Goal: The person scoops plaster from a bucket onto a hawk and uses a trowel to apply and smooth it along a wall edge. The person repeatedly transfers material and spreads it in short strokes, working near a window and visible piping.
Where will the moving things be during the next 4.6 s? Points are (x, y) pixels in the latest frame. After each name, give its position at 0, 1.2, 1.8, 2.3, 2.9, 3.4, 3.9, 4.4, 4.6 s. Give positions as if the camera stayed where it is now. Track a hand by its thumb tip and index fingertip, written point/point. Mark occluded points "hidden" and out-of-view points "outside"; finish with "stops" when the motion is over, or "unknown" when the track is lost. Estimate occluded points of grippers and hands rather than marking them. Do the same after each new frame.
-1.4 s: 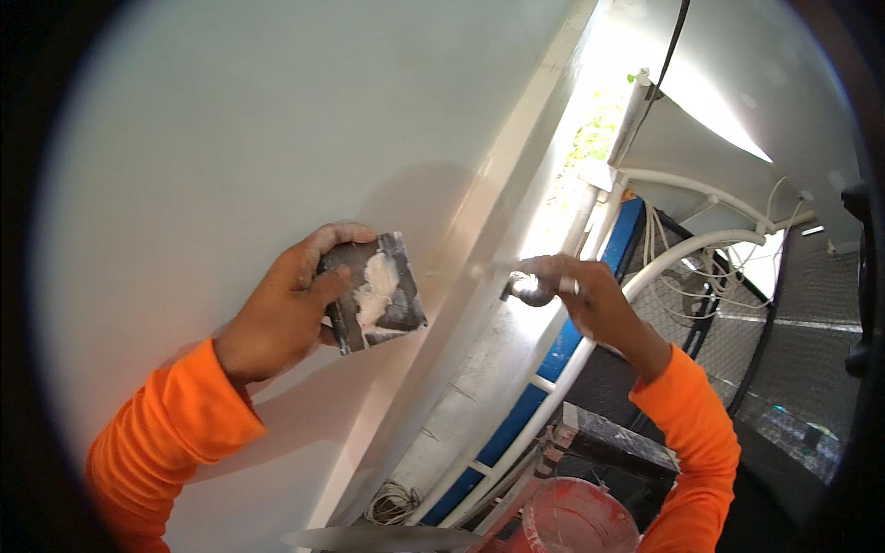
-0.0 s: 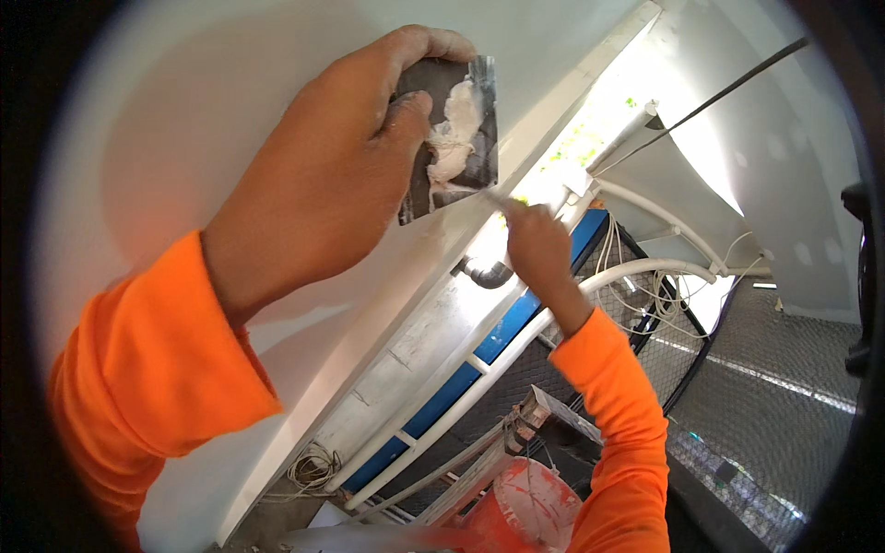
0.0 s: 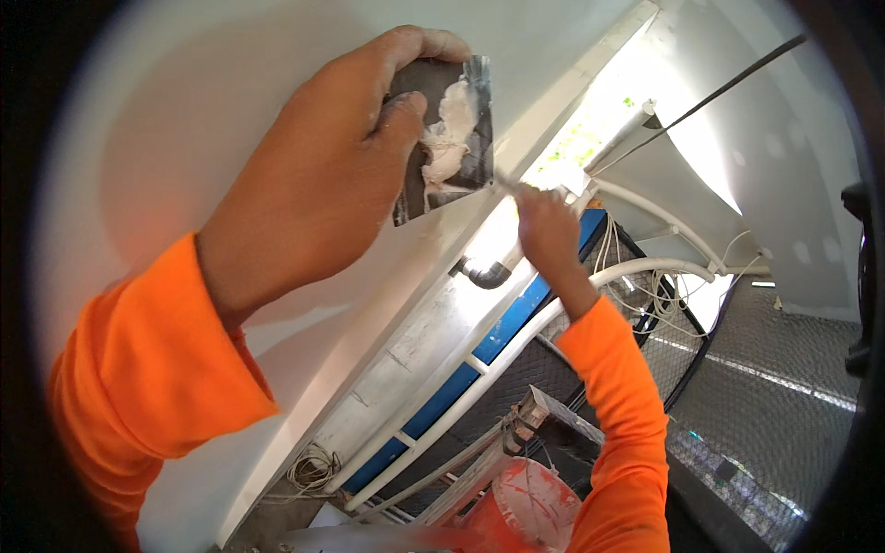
dark metal scraper loaded with plaster: (445, 135) (446, 141) (442, 148) (441, 144) (372, 187) (501, 426) (468, 429) (410, 288) (446, 161)
dark metal scraper with pinkish grip edge: (507, 184) (504, 175) (516, 149) (500, 194) (585, 286) (541, 387) (525, 382) (540, 332) (574, 236)
left hand: (419, 95)/(457, 60) (413, 100)/(457, 65) (414, 115)/(457, 80) (419, 105)/(457, 67) (390, 166)/(374, 92) (491, 433)/(481, 406) (473, 431)/(438, 400) (414, 286)/(381, 242) (441, 146)/(445, 106)
right hand: (525, 210)/(515, 187) (508, 200)/(502, 175) (515, 170)/(515, 142) (470, 215)/(476, 189) (596, 292)/(585, 281) (550, 396)/(541, 382) (545, 381)/(531, 388) (563, 334)/(534, 327) (583, 244)/(582, 220)

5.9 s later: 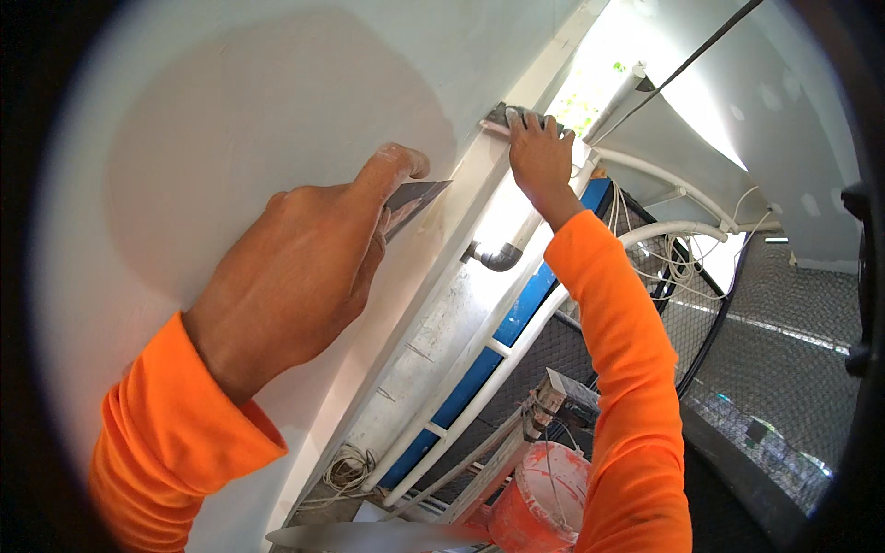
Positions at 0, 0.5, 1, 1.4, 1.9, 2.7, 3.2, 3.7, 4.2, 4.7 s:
dark metal scraper with pinkish grip edge: (519, 120) (523, 114) (508, 133) (531, 102) (560, 95) (543, 102) (533, 97) (520, 109) (501, 143) (533, 105)
right hand: (520, 146)/(517, 114) (529, 134)/(522, 105) (511, 151)/(505, 124) (541, 124)/(532, 96) (554, 107)/(559, 94) (550, 97)/(555, 97) (550, 114)/(538, 94) (529, 124)/(520, 104) (502, 162)/(495, 135) (538, 126)/(532, 101)

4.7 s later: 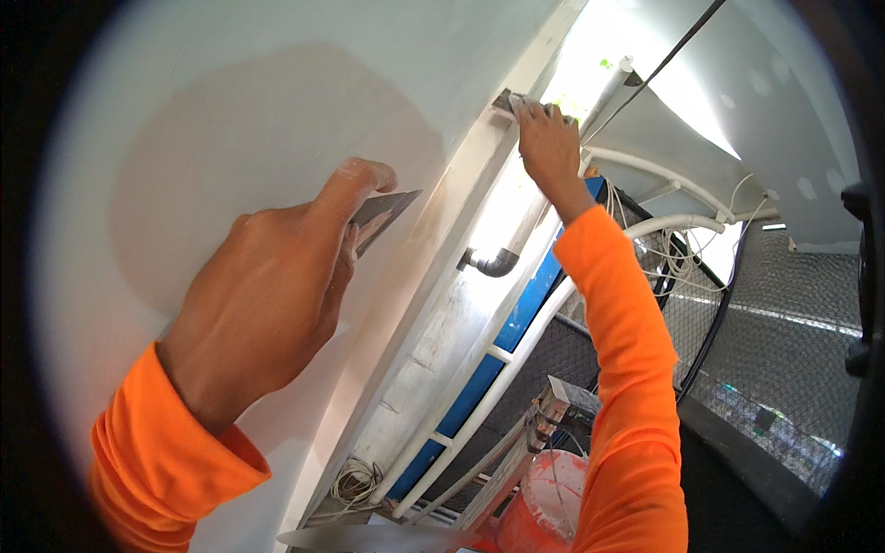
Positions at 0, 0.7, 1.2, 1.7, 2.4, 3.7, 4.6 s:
dark metal scraper loaded with plaster: (382, 214) (384, 214) (383, 214) (383, 212) (389, 204) (388, 489) (476, 484)
dark metal scraper with pinkish grip edge: (520, 105) (510, 106) (495, 131) (484, 155) (467, 199) (486, 390) (502, 407)
left hand: (336, 241)/(369, 191) (336, 245)/(370, 193) (337, 240)/(371, 194) (340, 236)/(371, 189) (341, 232)/(375, 180) (371, 522)/(358, 486) (464, 508)/(441, 474)
right hand: (526, 126)/(519, 100) (518, 124)/(508, 101) (501, 147)/(494, 124) (485, 176)/(477, 147) (451, 221)/(452, 190) (507, 386)/(486, 387) (518, 413)/(512, 391)

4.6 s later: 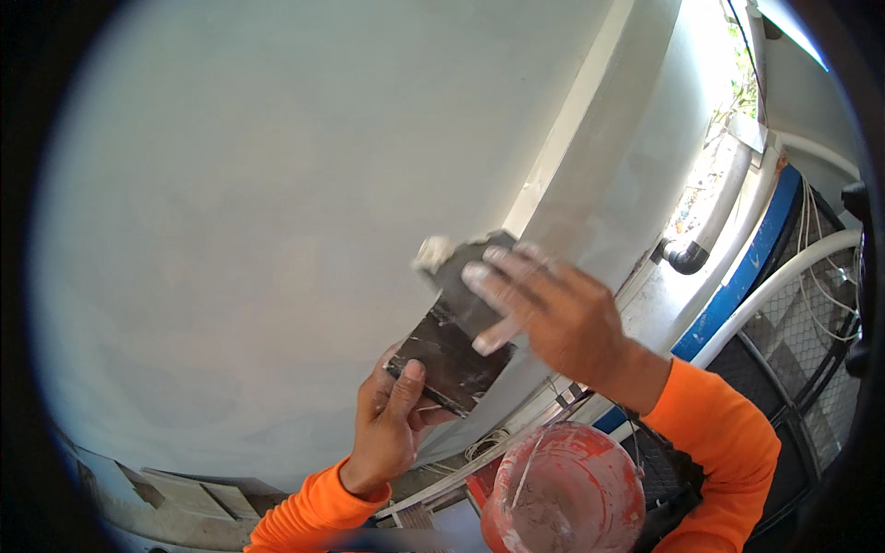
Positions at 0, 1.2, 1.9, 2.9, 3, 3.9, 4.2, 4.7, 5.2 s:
dark metal scraper loaded with plaster: (445, 362) (382, 343) (401, 372) (433, 250) (438, 259) (421, 266) (424, 265) (426, 275) (416, 264)
dark metal scraper with pinkish grip edge: (474, 283) (481, 349) (465, 333) (611, 160) (605, 164) (558, 183) (545, 215) (574, 175) (577, 194)
left hand: (408, 358)/(427, 338) (344, 335)/(369, 324) (374, 339)/(391, 339) (436, 216)/(445, 227) (443, 225)/(450, 237) (423, 234)/(421, 245) (423, 229)/(422, 242) (427, 241)/(430, 249) (420, 232)/(418, 242)
right hand: (503, 309)/(482, 270) (503, 334)/(480, 298) (518, 330)/(468, 336) (640, 181)/(618, 162) (630, 185)/(591, 169) (561, 200)/(555, 175) (558, 229)/(539, 210) (595, 187)/(565, 187) (600, 208)/(568, 204)

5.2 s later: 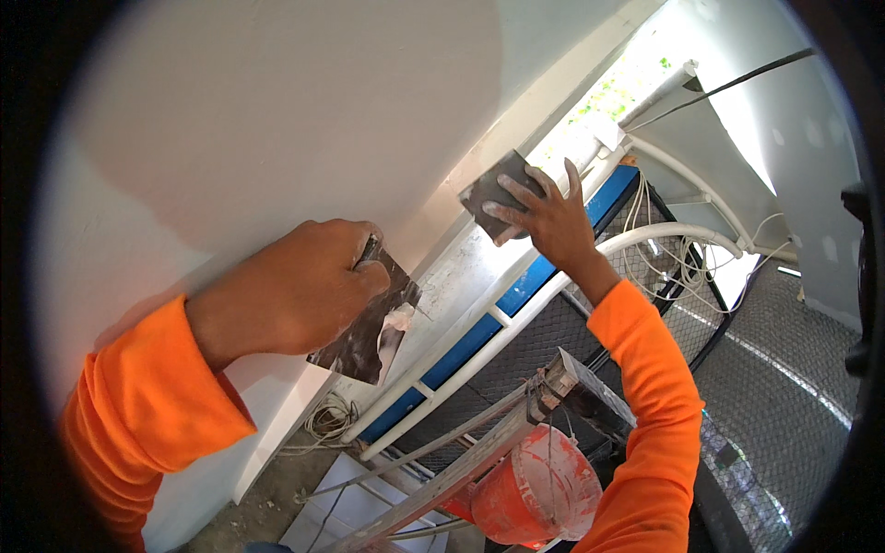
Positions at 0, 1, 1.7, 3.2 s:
dark metal scraper with pinkish grip edge: (502, 196) (523, 158) (523, 197) (477, 189)
right hand: (524, 215)/(492, 206) (537, 190)/(506, 167) (534, 217)/(516, 187) (465, 210)/(470, 177)

